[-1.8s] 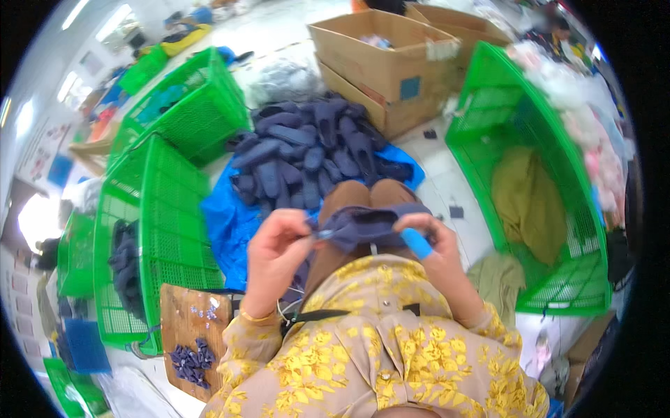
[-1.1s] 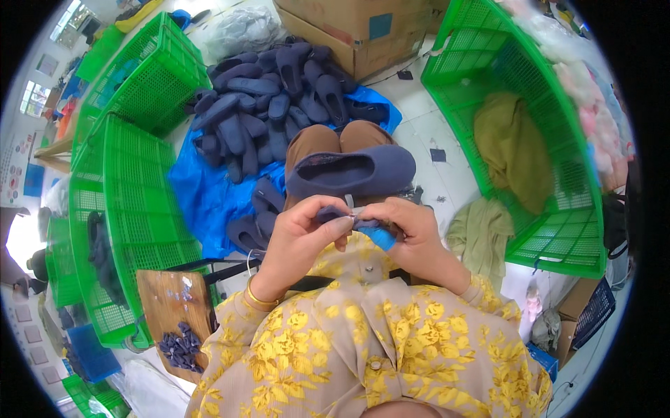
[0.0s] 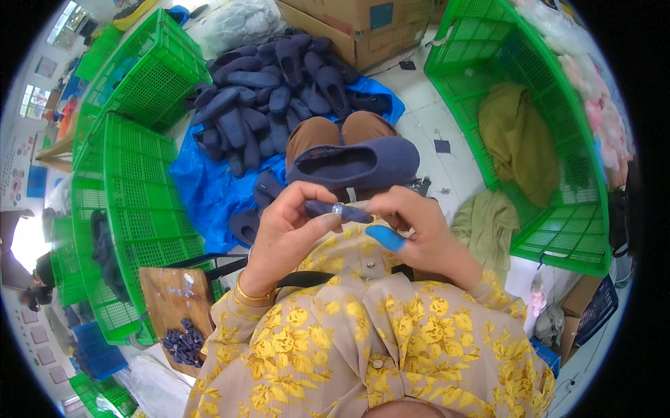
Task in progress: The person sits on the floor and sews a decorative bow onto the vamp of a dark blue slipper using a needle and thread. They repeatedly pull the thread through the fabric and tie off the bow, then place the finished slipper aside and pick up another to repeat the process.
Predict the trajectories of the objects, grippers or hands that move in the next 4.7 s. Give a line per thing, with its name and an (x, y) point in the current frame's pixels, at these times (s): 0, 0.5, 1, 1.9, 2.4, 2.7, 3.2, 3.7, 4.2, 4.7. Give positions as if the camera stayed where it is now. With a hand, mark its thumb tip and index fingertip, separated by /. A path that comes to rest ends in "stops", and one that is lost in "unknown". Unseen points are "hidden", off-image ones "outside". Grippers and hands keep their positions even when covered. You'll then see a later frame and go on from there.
dark blue bow with silver centre: (338, 211) (346, 236) (345, 239) (349, 243) (355, 246) (355, 245) (361, 246) (363, 242) (358, 218) (386, 186)
black thread snips: (417, 191) (412, 210) (412, 212) (404, 218) (400, 221) (398, 221) (399, 238) (401, 214) hidden hidden
sewing needle with thread: (358, 207) (359, 235) (357, 237) hidden hidden hidden hidden hidden hidden hidden
left hand: (336, 219)/(332, 199) (341, 248)/(335, 229) (342, 250)/(334, 231) (348, 252)/(334, 235) (356, 257)/(344, 245) (353, 254)/(343, 243) (361, 256)/(353, 243) (361, 247)/(361, 233) (355, 217)/(353, 211) (382, 182)/(380, 181)
right hand: (378, 223)/(374, 209) (396, 247)/(368, 229) (405, 250)/(367, 232) (402, 256)/(365, 236) (393, 255)/(364, 242) (391, 255)/(367, 240) (373, 245)/(367, 229) (379, 246)/(363, 229) (571, 162)/(567, 150) (412, 203)/(418, 178)

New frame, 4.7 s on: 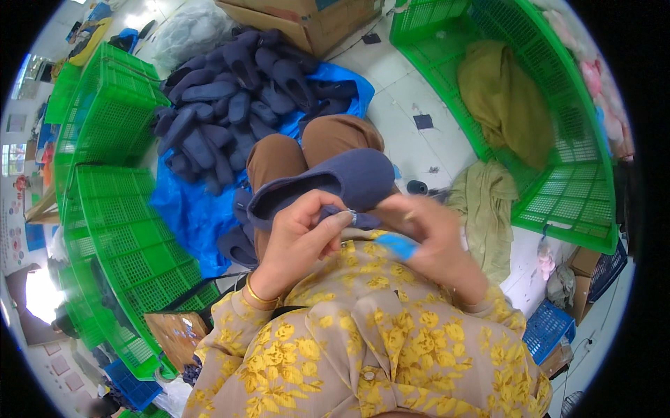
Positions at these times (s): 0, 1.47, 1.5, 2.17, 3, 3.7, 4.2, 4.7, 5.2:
dark blue slipper: (322, 188) (325, 197) (325, 197) (328, 193) (330, 194) (327, 194) (329, 196) (317, 204) (319, 207)
dark blue bow with silver centre: (352, 218) (358, 189) (358, 189) (351, 194) (349, 198) (347, 198) (352, 204) (343, 212) (343, 214)
left hand: (346, 216)/(345, 213) (342, 196)/(344, 196) (341, 196)/(344, 196) (351, 189)/(353, 191) (344, 198)/(349, 188) (342, 200)/(351, 195) (350, 203)/(357, 195) (342, 211)/(347, 204) (340, 213)/(346, 207)
right hand: (385, 235)/(388, 205) (369, 199)/(366, 200) (369, 199)/(367, 200) (377, 205)/(376, 197) (378, 220)/(363, 205) (370, 214)/(361, 198) (365, 200)/(362, 184) (455, 113)/(442, 106) (523, 139)/(519, 128)

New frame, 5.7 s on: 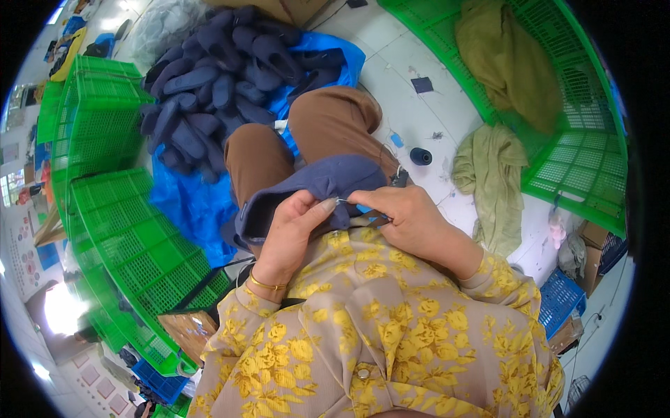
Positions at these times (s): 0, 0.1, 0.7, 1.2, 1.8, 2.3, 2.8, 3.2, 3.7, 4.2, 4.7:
dark blue slipper: (311, 195) (310, 195) (311, 195) (306, 197) (304, 197) (301, 199) (302, 200) (300, 203) (299, 203) (234, 186) (252, 184)
dark blue bow with silver centre: (337, 203) (338, 202) (341, 201) (342, 206) (352, 198) (348, 193) (342, 196) (346, 195) (350, 195) (309, 215) (273, 232)
black thread snips: (396, 188) (395, 188) (389, 184) (382, 176) (389, 155) (381, 157) (373, 159) (352, 153) (333, 126) hidden hidden
left hand: (331, 202)/(339, 190) (330, 203)/(339, 191) (337, 201)/(338, 200) (336, 209)/(330, 207) (334, 198)/(336, 198) (340, 191)/(348, 188) (335, 190)/(342, 189) (340, 197)/(347, 193) (343, 197)/(344, 201) (256, 235)/(247, 226) (272, 235)/(260, 221)
right hand: (382, 217)/(353, 197) (382, 217)/(353, 197) (371, 220)/(353, 195) (366, 209)/(361, 204) (383, 189)/(357, 182) (370, 187)/(358, 183) (348, 192)/(338, 156) (345, 193)/(331, 184) (304, 153)/(293, 142) (472, 3)/outside (304, 194)/(295, 186)

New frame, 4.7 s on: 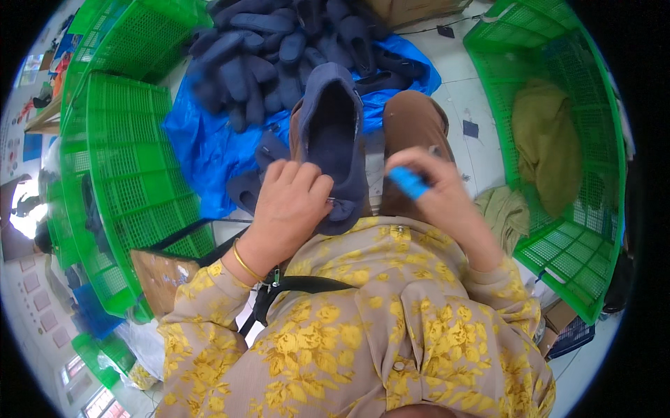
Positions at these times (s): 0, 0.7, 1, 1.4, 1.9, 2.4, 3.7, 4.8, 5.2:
dark blue slipper: (332, 146) (337, 147) (338, 148) (341, 149) (342, 149) stops
black thread snips: hidden (384, 176) (380, 176) (382, 178) (379, 178) (377, 177) (377, 184) (395, 187) (396, 192)
left hand: (326, 206)/(327, 187) (325, 212)/(322, 203) (326, 211)/(323, 202) (328, 211)/(325, 203) stops
right hand: (394, 179)/(390, 168) (378, 213)/(353, 202) (377, 212)/(350, 204) (379, 215)/(353, 206) (376, 214)/(349, 206) (358, 209)/(346, 204) (363, 217)/(346, 200) (372, 196)/(370, 192) (367, 214)/(363, 212)

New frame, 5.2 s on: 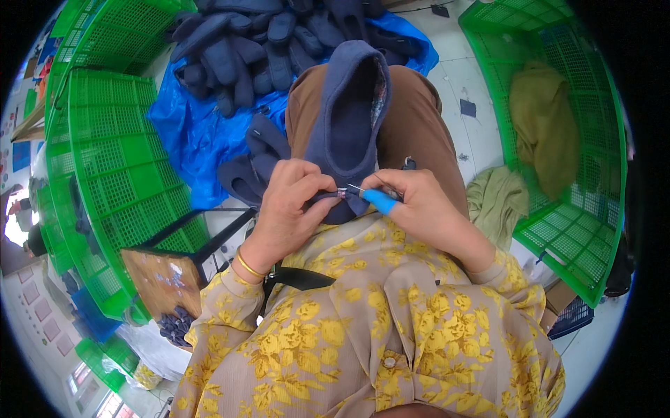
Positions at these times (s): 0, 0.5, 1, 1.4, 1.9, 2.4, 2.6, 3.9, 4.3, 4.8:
black thread snips: (404, 171) (401, 168) (396, 157) (390, 158) (381, 145) (412, 160) (402, 171) (372, 186) (373, 188) (360, 189)
sewing needle with thread: (355, 187) (353, 184) (351, 183) (342, 181) (335, 182) (348, 190) (354, 195) hidden hidden hidden
right hand: (373, 197)/(369, 194) (372, 196)/(367, 193) (382, 190)/(360, 182) (373, 189)/(353, 175) (357, 179)/(342, 171) (380, 175)/(377, 164) (381, 207)/(362, 192) (364, 206)/(357, 191) (367, 206)/(356, 189) (357, 196)/(353, 177)

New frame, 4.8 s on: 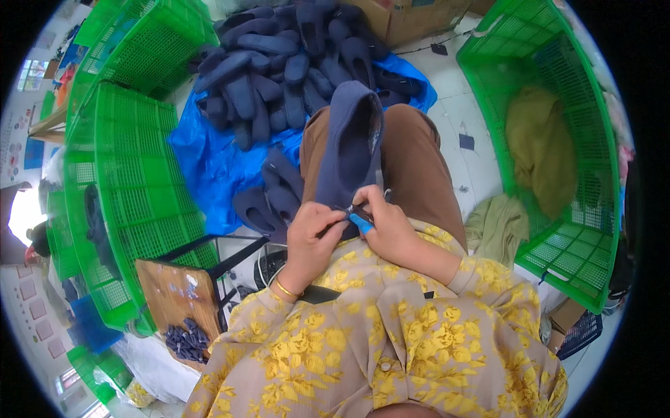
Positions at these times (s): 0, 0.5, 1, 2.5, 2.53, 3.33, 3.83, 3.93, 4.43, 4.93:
dark blue slipper: (349, 159) (343, 155) (340, 150) (365, 198) (365, 199) (371, 203) stops
dark blue bow with silver centre: (349, 212) hidden hidden (392, 160) (391, 160) (404, 169) (404, 169) (404, 166) (401, 164) (402, 173)
black thread snips: (365, 214) (346, 212) (361, 184) (445, 206) (445, 205) hidden hidden hidden (440, 202) (450, 236)
left hand: (341, 225)/(342, 216) (339, 224)/(337, 221) (334, 219)/(334, 211) (377, 136)/(369, 149) (376, 135)/(369, 147) (381, 160)/(380, 161) (387, 169)/(384, 168) (383, 159)/(380, 162) (353, 150)/(334, 148) (359, 125)/(363, 109)
right hand: (363, 221)/(359, 203) (344, 213)/(340, 202) (342, 209)/(336, 203) (427, 203)/(422, 201) (427, 203)/(424, 200) (407, 179)/(418, 173) (407, 177)/(417, 170) (407, 177)/(416, 170) (418, 199)/(430, 179) (432, 234)/(429, 229)

